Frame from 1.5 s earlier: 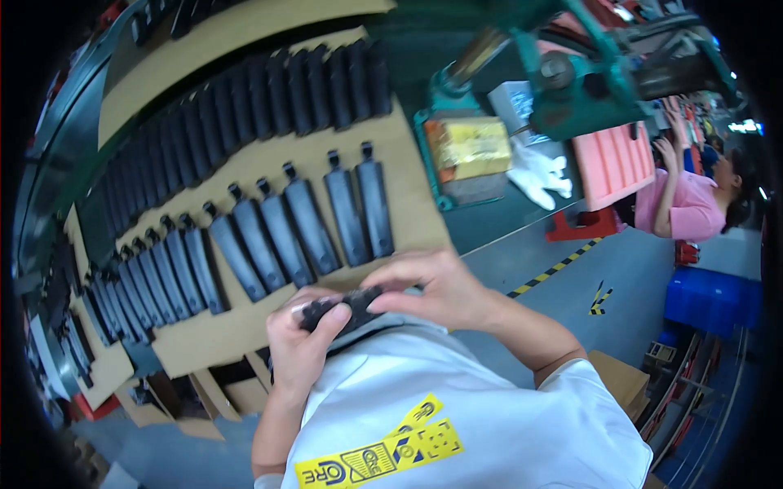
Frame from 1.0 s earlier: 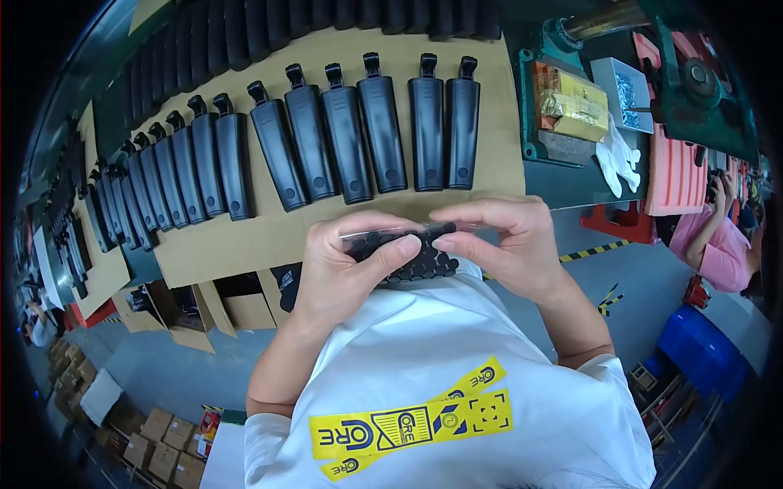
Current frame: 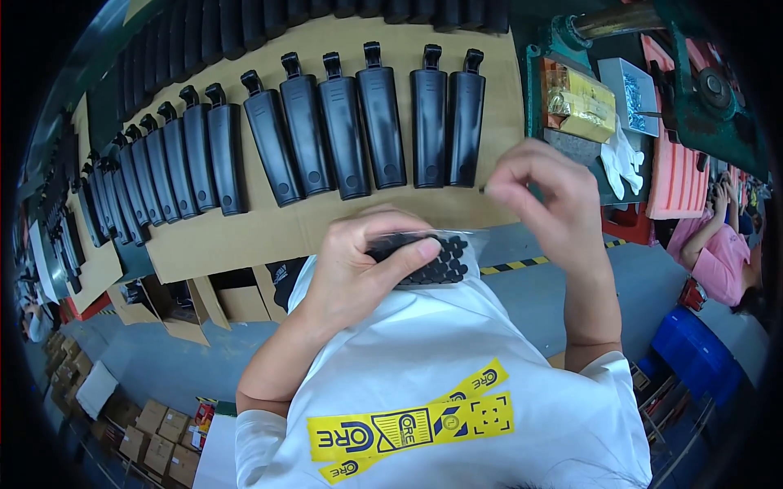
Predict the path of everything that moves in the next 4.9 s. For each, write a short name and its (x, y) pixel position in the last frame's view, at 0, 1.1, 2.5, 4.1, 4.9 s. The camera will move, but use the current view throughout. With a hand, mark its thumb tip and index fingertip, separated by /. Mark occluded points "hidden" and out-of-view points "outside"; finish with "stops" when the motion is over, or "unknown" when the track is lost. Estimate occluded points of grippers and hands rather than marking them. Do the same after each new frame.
clear sheet of black adhesive dots: (422, 258) (443, 253) stops
small black adhesive dot: (482, 189) (466, 169) (463, 160) stops
left hand: (428, 244)/(427, 233) (454, 251)/(452, 239) (454, 257)/(454, 240) (455, 256)/(456, 239) (456, 250)/(457, 235)
right hand: (484, 207)/(486, 203) (476, 169)/(474, 170) (486, 186)/(467, 162) (477, 170)/(473, 170) (476, 167)/(471, 162)

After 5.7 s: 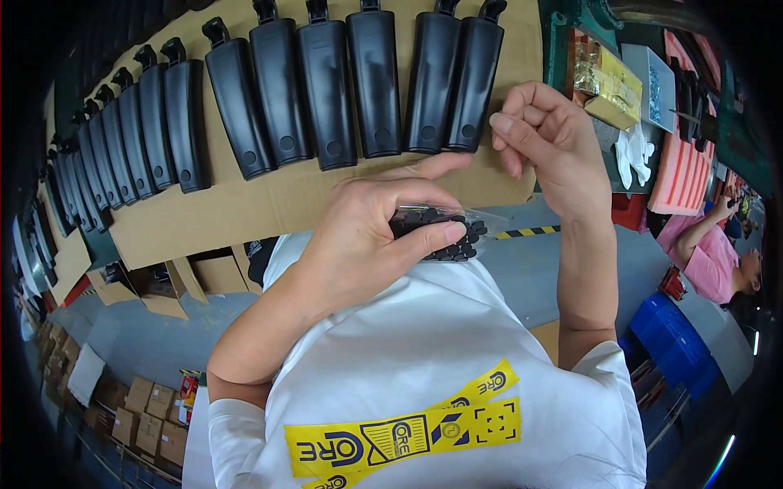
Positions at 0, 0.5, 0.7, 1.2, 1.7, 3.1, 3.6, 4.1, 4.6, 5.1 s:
clear sheet of black adhesive dots: (440, 233) (442, 233) (433, 238) (120, 337) (82, 258) (91, 205) (88, 202) (92, 200) (85, 201) (82, 199)
black plastic clip housing: hidden hidden hidden hidden hidden hidden (80, 74) (68, 91) stops
left hand: (451, 235)/(452, 217) (454, 238)/(455, 220) (438, 243)/(443, 224) (101, 341)/(95, 312) (72, 242)/(70, 225) (90, 161)/(89, 150) (85, 157)/(85, 148) (82, 157)/(84, 153) (68, 163)/(73, 157) (76, 155)/(82, 163)
right hand: (484, 125)/(495, 123) (463, 128)/(489, 141) (465, 126)/(488, 139) (469, 84)/(483, 104) (156, 31)/(136, 7) unknown

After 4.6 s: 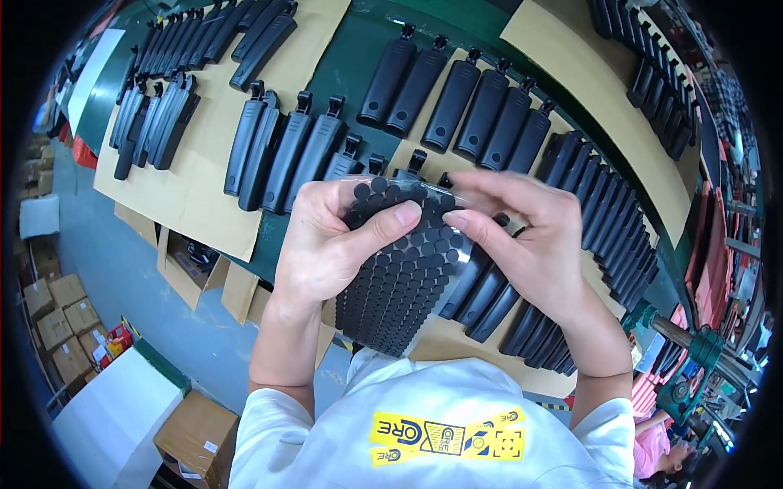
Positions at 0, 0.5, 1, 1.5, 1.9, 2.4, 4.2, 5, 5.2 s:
clear sheet of black adhesive dots: (398, 269) (389, 259) (383, 253) (382, 253) (381, 247) (386, 258) hidden (395, 266) (395, 265)
small black adhesive dot: hidden hidden hidden hidden (418, 176) (382, 98) (389, 108) stops
left hand: (418, 217)/(415, 212) (405, 203)/(399, 215) (394, 189)/(390, 202) (395, 189)/(391, 201) (392, 183)/(390, 194) (409, 216)/(403, 217) unknown
right hand: (455, 225)/(448, 195) (448, 192)/(442, 183) (439, 179)/(433, 174) (434, 175)/(428, 170) (436, 176)/(432, 175) (397, 88)/(409, 90) (393, 95)/(411, 96) (400, 97)/(406, 98) (405, 100)/(407, 94)

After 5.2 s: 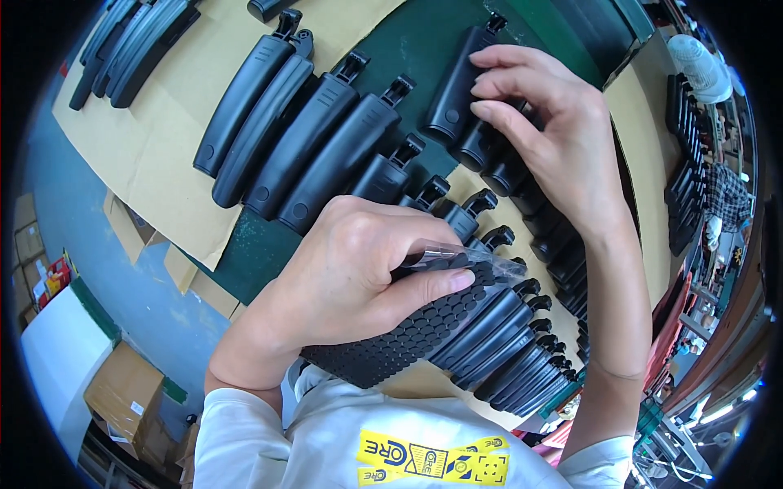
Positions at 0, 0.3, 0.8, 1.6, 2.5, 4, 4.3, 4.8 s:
small black adhesive dot: hidden hidden hidden hidden (452, 252) (474, 134) stops
right hand: (479, 114)/(485, 109) (467, 135)/(467, 112) (446, 128)/(453, 127) (473, 127)/(448, 102) (466, 260)/(470, 252) (487, 122)/(498, 132) stops

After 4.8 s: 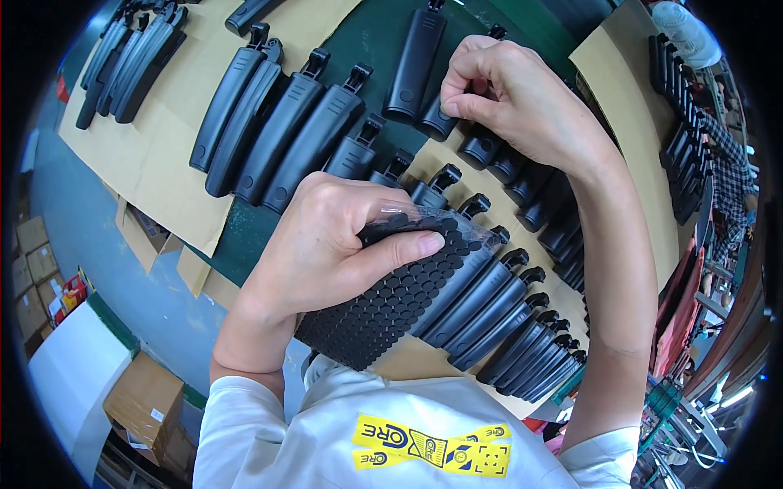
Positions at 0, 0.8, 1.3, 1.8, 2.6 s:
clear sheet of black adhesive dots: (394, 291) (394, 290) (391, 291) (386, 291) (346, 277)
left hand: (431, 244)/(409, 246) (430, 245)/(411, 239) (427, 242)/(408, 237) (428, 239)/(409, 234) (361, 203)/(352, 193)
right hand: (456, 104)/(467, 107) (458, 105)/(462, 109) (453, 108)/(460, 109) (458, 116)/(460, 101) (374, 104)/(381, 103)

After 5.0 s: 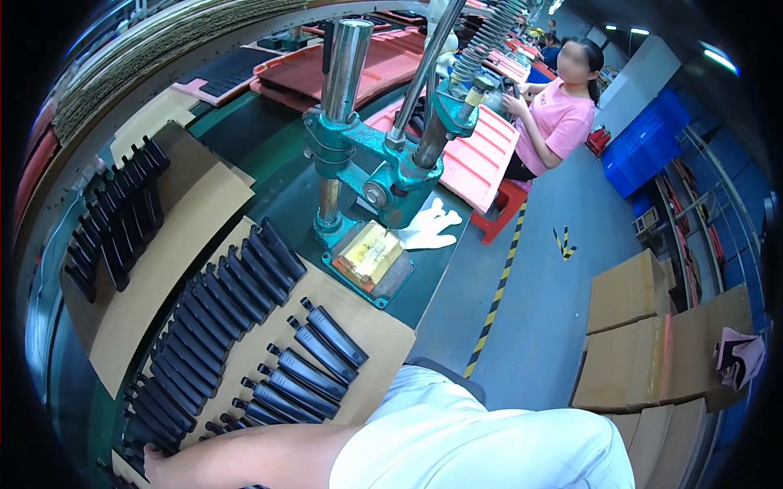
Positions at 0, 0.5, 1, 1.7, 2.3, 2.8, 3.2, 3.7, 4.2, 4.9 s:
right hand: (173, 488)/(165, 474) (169, 486)/(162, 474) (167, 478)/(161, 470) (172, 482)/(169, 476) (172, 480)/(168, 474) (180, 479)/(170, 471) (178, 452)/(172, 455) (190, 467)/(186, 470) (202, 478)/(192, 484) (206, 476)/(194, 483)

